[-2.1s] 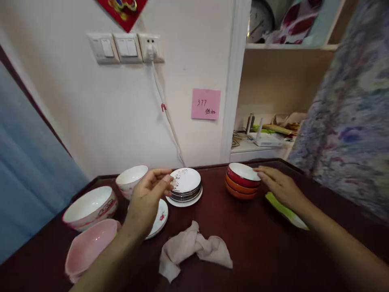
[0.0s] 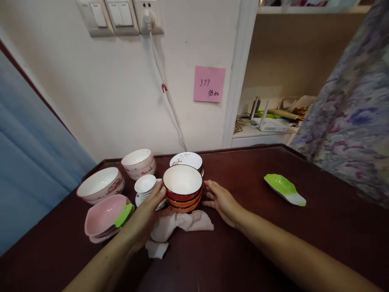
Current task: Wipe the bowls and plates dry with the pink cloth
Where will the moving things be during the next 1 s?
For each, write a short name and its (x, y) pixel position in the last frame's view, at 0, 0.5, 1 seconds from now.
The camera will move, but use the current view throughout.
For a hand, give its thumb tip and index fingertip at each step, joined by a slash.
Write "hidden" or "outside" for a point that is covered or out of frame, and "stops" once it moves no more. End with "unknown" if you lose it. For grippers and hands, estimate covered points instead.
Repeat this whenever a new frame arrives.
right hand: (207, 182)/(200, 184) (250, 203)/(244, 200) (270, 182)/(269, 173)

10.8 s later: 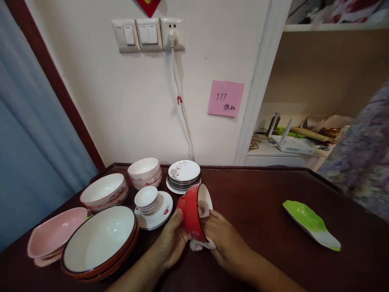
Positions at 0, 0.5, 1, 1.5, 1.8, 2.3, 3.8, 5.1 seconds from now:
red floral bowl: (196, 212) (196, 214) (200, 220) (199, 221) (197, 219) (199, 218) (208, 222) (198, 204)
pink cloth: (202, 227) (212, 247) (206, 262) (199, 238) (203, 217) (228, 209) (217, 214) (211, 196)
left hand: (184, 208)/(197, 201) (182, 208)/(196, 198) (180, 205)/(207, 206) (177, 204)/(205, 209) (179, 206)/(198, 201) (176, 205)/(199, 201) (209, 247)/(206, 194) (204, 221)/(189, 188)
right hand: (205, 240)/(192, 234) (206, 233)/(198, 241) (205, 278)/(190, 247) (201, 274)/(189, 257) (205, 249)/(193, 240) (235, 198)/(225, 210) (220, 202)/(218, 205) (211, 230)/(196, 214)

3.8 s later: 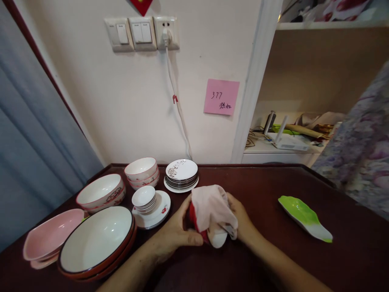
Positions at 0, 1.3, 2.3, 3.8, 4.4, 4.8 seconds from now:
red floral bowl: (204, 219) (194, 202) (192, 200) (205, 214) stops
pink cloth: (213, 211) (207, 194) (189, 210) (211, 189) (215, 191) (214, 188)
left hand: (204, 242)/(201, 192) (200, 218)/(185, 187) (187, 209)/(180, 189) (195, 225)/(192, 195) (186, 217)/(194, 196) (189, 224)/(195, 201)
right hand: (216, 200)/(214, 203) (208, 227)/(193, 212) (191, 234)/(179, 206) (209, 198)/(205, 187) (207, 191)/(209, 186) (206, 195)/(208, 187)

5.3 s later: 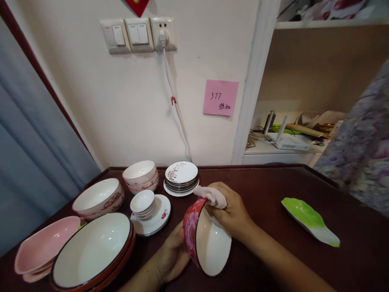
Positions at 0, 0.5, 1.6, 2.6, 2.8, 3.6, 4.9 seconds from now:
red floral bowl: (207, 238) (207, 241) (209, 247) (211, 265) (211, 264) (206, 214) (205, 214)
pink cloth: (210, 195) (209, 199) (207, 202) (196, 228) (192, 228) hidden (212, 190)
left hand: (184, 229)/(203, 212) (183, 217)/(214, 223) (181, 227)/(213, 225) (194, 221)/(216, 228) (196, 221)/(210, 224) (207, 246)/(191, 190) (205, 227)/(195, 198)
right hand: (210, 204)/(204, 194) (210, 207)/(201, 200) (209, 209)/(201, 204) (200, 228)/(196, 228) (199, 225)/(195, 223) (204, 197)/(201, 198) (217, 198)/(211, 185)

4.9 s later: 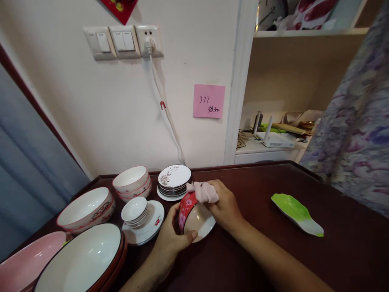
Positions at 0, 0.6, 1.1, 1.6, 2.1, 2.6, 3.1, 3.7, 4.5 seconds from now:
red floral bowl: (197, 217) (179, 201) (196, 210) (199, 212) (192, 198) (184, 213) (186, 204) (187, 192) (207, 258)
pink cloth: (204, 192) (212, 200) (186, 227) (187, 226) (191, 219) (185, 222) (177, 226) (214, 190) (192, 217)
left hand: (198, 231)/(188, 202) (177, 208)/(170, 193) (190, 230)/(188, 211) (187, 226)/(189, 212) (166, 206)/(182, 203) (165, 209)/(179, 202) unknown
right hand: (209, 200)/(203, 187) (204, 209)/(200, 205) (193, 235)/(181, 225) (192, 236)/(184, 225) (196, 230)/(193, 229) unknown

